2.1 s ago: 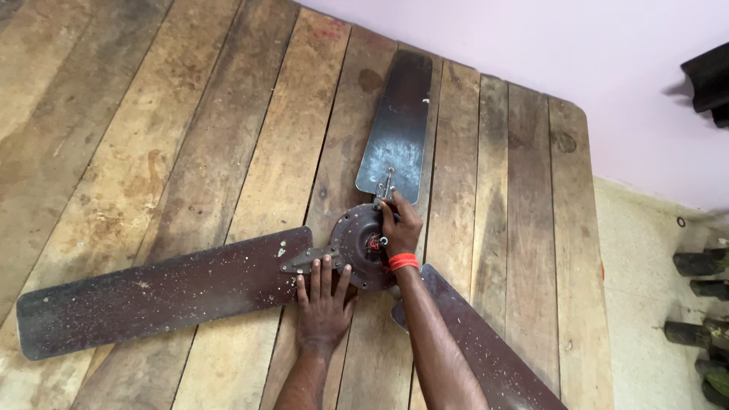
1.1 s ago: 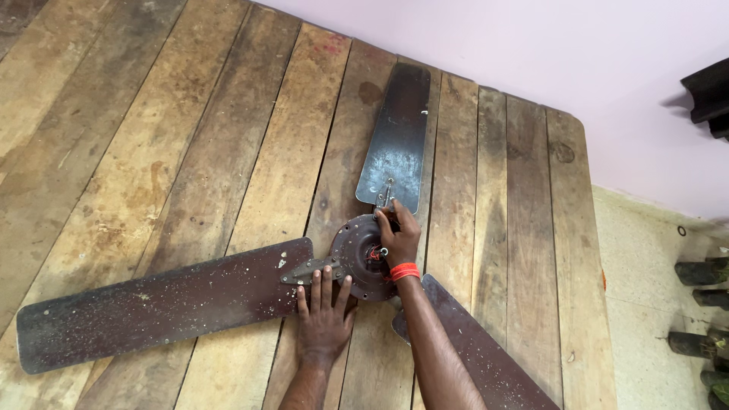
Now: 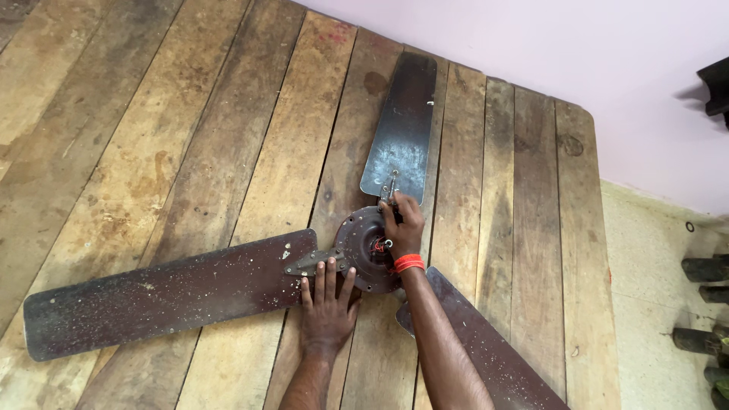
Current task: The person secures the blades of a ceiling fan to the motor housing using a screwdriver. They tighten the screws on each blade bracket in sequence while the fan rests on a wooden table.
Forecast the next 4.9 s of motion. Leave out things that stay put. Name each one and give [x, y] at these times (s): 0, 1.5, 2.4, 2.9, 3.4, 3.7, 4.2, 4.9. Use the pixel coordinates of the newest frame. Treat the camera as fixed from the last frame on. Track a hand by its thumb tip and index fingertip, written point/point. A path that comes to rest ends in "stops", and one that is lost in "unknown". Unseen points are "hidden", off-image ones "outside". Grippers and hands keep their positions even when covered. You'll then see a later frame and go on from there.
small screwdriver: [392, 204] [406, 207] [400, 209] [396, 209] [397, 210] [411, 208] [418, 210] [451, 277]
right hand: [385, 204]/[394, 193] [397, 207]/[415, 193] [393, 211]/[402, 198] [390, 212]/[399, 196] [394, 215]/[400, 197] [406, 210]/[421, 195] [411, 210]/[426, 197] [440, 275]/[464, 266]

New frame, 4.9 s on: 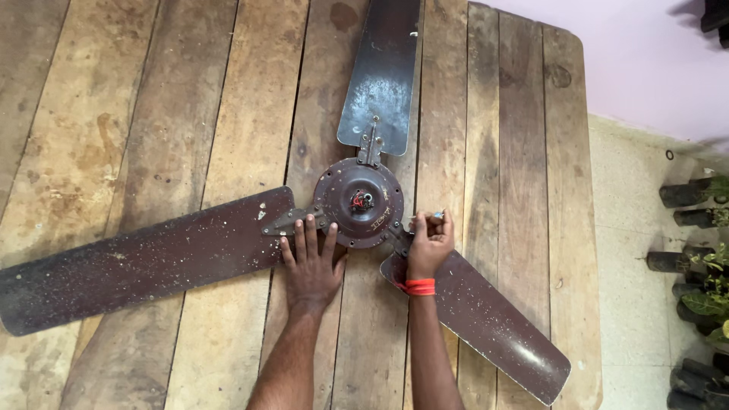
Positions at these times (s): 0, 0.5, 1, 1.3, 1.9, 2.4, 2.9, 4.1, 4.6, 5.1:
small screwdriver: [432, 216] [417, 223] [414, 223] [412, 224] [413, 226] [417, 223] [417, 211] [413, 216] [410, 223] [410, 227]
right hand: [421, 215]/[445, 204] [408, 226]/[422, 212] [405, 222]/[417, 217] [406, 222]/[412, 219] [408, 226]/[417, 214] [413, 221]/[421, 212] [411, 210]/[414, 210] [406, 214]/[409, 211] [410, 222]/[414, 221] [413, 227]/[413, 225]

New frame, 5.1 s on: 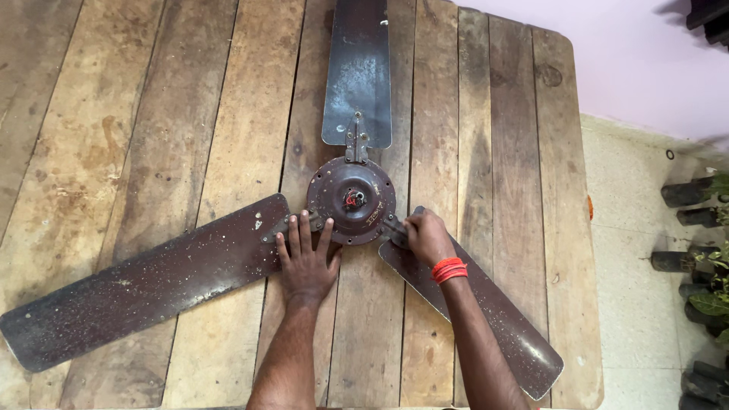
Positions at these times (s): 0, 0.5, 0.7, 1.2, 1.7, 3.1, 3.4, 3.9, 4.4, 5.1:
small screwdriver: [403, 223] [397, 220] [392, 219] [392, 211] [388, 205] [397, 198] [395, 205] [383, 214] [398, 217] [393, 214]
right hand: [406, 223]/[406, 221] [399, 218]/[399, 222] [395, 217]/[402, 224] [399, 216]/[407, 220] [395, 220]/[398, 223] [390, 216]/[398, 214] [395, 218]/[402, 220] [387, 229]/[396, 234] [399, 217]/[407, 215] [399, 224]/[407, 228]

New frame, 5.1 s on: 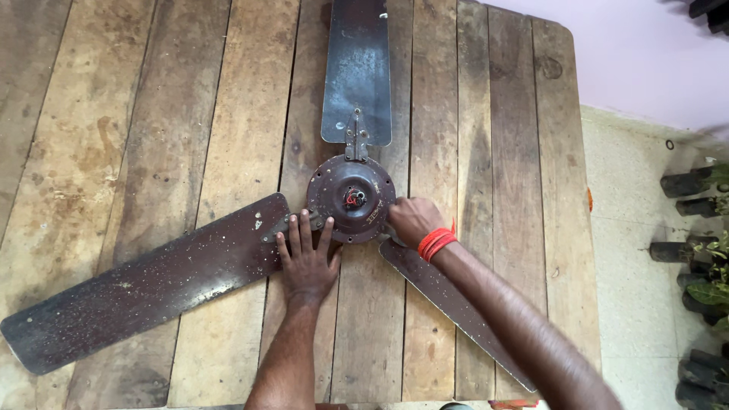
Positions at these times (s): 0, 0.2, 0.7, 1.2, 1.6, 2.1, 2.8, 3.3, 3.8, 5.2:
small screwdriver: [392, 208] [400, 205] [403, 217] [406, 219] [403, 218] [402, 214] [407, 219] [406, 216] [402, 222] [401, 223]
right hand: [397, 219]/[406, 222] [401, 205]/[400, 198] [398, 214]/[403, 213] [399, 217]/[402, 213] [396, 217]/[397, 212] [399, 215]/[404, 206] [402, 218]/[403, 209] [403, 213]/[407, 204] [412, 222]/[411, 224] [405, 226]/[404, 231]

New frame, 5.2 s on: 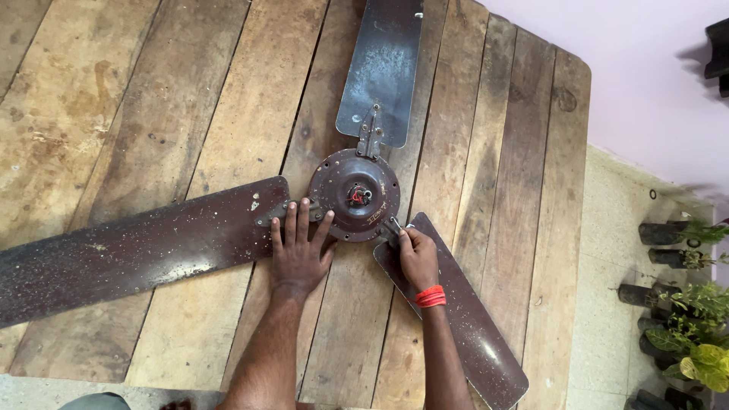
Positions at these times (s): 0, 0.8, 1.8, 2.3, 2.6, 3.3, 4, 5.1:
right hand: [403, 231]/[400, 235] [401, 218]/[411, 231] [401, 224]/[410, 225] [397, 217]/[402, 226] [400, 220]/[407, 228] [403, 226]/[407, 231] [400, 220]/[402, 219] [390, 230]/[404, 233]

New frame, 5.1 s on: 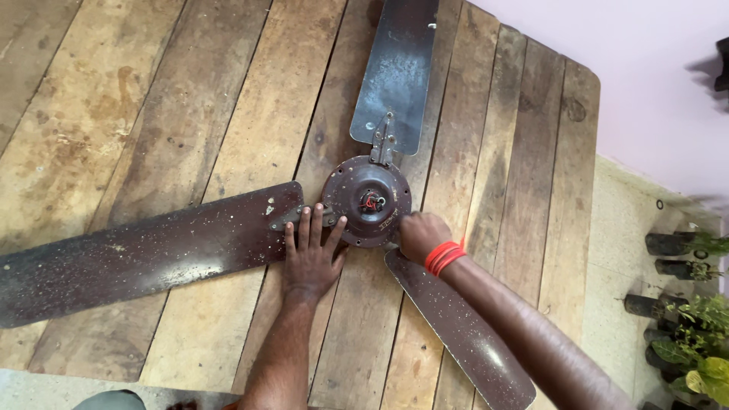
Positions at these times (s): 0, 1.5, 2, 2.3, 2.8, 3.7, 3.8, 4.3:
small screwdriver: [404, 222] [390, 237] [362, 247] [355, 244] [346, 248] stops
left hand: [347, 254]/[342, 217] [344, 255]/[339, 215] [339, 255]/[336, 215] [340, 248]/[335, 213] [335, 247]/[341, 222] [334, 251]/[336, 242] stops
right hand: [400, 237]/[413, 240] [393, 247]/[393, 237] [359, 257]/[361, 246] [350, 247]/[356, 244] [341, 245]/[346, 257] [335, 251]/[347, 257] [341, 254]/[348, 259] [339, 253]/[353, 239]

